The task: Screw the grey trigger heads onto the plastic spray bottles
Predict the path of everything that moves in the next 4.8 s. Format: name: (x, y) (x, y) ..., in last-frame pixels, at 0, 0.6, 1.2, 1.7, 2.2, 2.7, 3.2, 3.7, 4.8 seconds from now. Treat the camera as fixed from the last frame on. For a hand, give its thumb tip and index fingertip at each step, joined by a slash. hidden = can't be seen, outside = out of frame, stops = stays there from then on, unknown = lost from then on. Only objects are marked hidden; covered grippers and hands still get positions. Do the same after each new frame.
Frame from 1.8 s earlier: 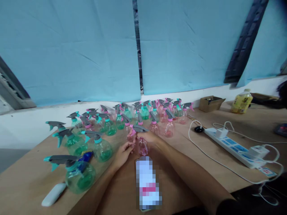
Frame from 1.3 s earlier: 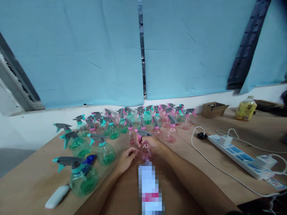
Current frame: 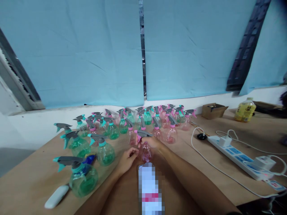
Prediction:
pink spray bottle with grey trigger: (146, 149) (137, 150) (126, 148) (126, 148) (118, 142) (114, 142) stops
pink spray bottle with grey trigger: (132, 135) (132, 135) (132, 135) (131, 135) (138, 128) (140, 145) (144, 148) stops
green spray bottle with grey trigger: (105, 152) (105, 152) (105, 152) (105, 152) (105, 152) (99, 152) stops
left hand: (138, 152)/(140, 154) (141, 156)/(134, 141) (131, 157)/(121, 147) (139, 169)/(135, 151) (132, 155)/(126, 141) (128, 154)/(121, 141) (130, 156)/(123, 141) (134, 147)/(133, 157) (137, 154)/(135, 161)
right hand: (142, 142)/(138, 143) (135, 141)/(136, 135) (131, 124)/(127, 125) (124, 124)/(125, 129) (138, 117)/(134, 115) (139, 136)/(134, 134) (139, 138)/(138, 128) (140, 140)/(134, 137) (142, 140)/(139, 140)

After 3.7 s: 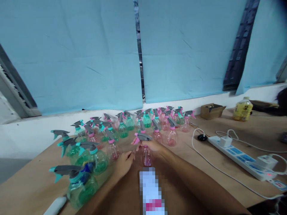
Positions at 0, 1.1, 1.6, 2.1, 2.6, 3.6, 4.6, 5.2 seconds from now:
pink spray bottle with grey trigger: (147, 153) (147, 153) (147, 153) (146, 153) (140, 150) (129, 146) (129, 143) (129, 143)
pink spray bottle with grey trigger: (143, 131) (143, 131) (143, 131) (143, 131) (143, 131) (144, 136) (144, 143) (145, 153)
left hand: (134, 151)/(134, 162) (138, 158)/(136, 165) (138, 159)/(136, 166) (138, 160)/(135, 167) (138, 160)/(131, 167) (131, 155)/(127, 164) (134, 153)/(136, 158) (136, 155)/(134, 163)
right hand: (141, 145)/(134, 141) (143, 144)/(139, 144) (143, 145)/(138, 144) (142, 144)/(136, 142) (138, 149)/(136, 138) (141, 138)/(137, 133) (141, 139)/(140, 126) (140, 144)/(133, 140)

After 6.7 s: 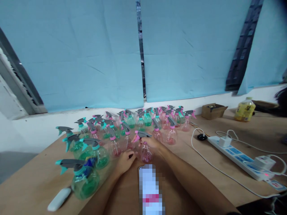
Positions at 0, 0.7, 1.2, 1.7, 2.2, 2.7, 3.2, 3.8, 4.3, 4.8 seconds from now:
pink spray bottle with grey trigger: (146, 150) (146, 150) (146, 142) (142, 137) (141, 130) stops
pink spray bottle with grey trigger: (157, 133) (157, 133) (157, 133) (157, 133) (157, 133) (157, 135) (157, 141) (144, 151) stops
right hand: (142, 142)/(140, 143) (142, 141)/(140, 142) (144, 136)/(143, 127) (141, 136)/(143, 126) (145, 130)/(146, 122) (154, 124)/(157, 117) (153, 133)/(152, 133) (140, 143)/(135, 142) stops

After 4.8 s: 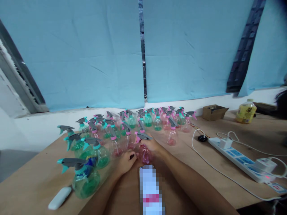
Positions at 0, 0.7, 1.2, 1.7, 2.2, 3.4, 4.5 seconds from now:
pink spray bottle with grey trigger: (145, 152) (145, 152) (145, 152) (156, 147) (158, 138) (153, 135) (153, 131)
right hand: (141, 143)/(137, 142) (141, 143)/(136, 142) (141, 143)/(136, 142) (152, 139)/(148, 139) (155, 132)/(155, 124) (151, 136)/(156, 126) (169, 127)/(167, 124)

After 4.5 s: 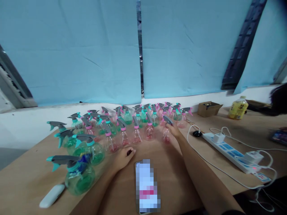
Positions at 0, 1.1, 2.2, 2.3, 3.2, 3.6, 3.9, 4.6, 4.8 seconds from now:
pink spray bottle with grey trigger: (167, 131) (145, 144) (145, 145) (144, 145) (144, 145) (147, 145) (156, 142) (163, 131) (163, 131)
right hand: (165, 124)/(164, 120) (141, 137)/(138, 137) (141, 137)/(137, 136) (141, 137)/(137, 136) (139, 136)/(136, 134) (141, 135)/(137, 132) (151, 133)/(149, 131) (160, 130)/(162, 123) (161, 129)/(166, 122)

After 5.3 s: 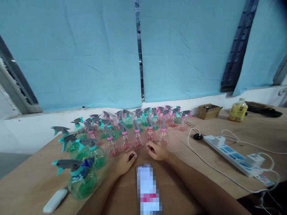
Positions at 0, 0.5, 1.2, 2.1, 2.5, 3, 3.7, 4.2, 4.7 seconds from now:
green spray bottle with grey trigger: (82, 180) (82, 180) (82, 177) (138, 150) (147, 150) (154, 148) (153, 148) (152, 148) (150, 148)
left hand: (136, 155)/(137, 158) (133, 155)/(134, 155) (87, 152)/(78, 158) (149, 141)/(144, 142) (160, 142)/(155, 141) (137, 145)/(137, 142) (132, 155)/(130, 160) (133, 156)/(132, 159) (133, 156)/(132, 158)
right hand: (150, 150)/(147, 148) (146, 152)/(142, 153) (146, 152)/(143, 152) (144, 154)/(144, 144) (146, 150)/(145, 146) (150, 141)/(147, 132) (150, 140)/(145, 136) (148, 140)/(142, 136) (147, 140)/(141, 137)

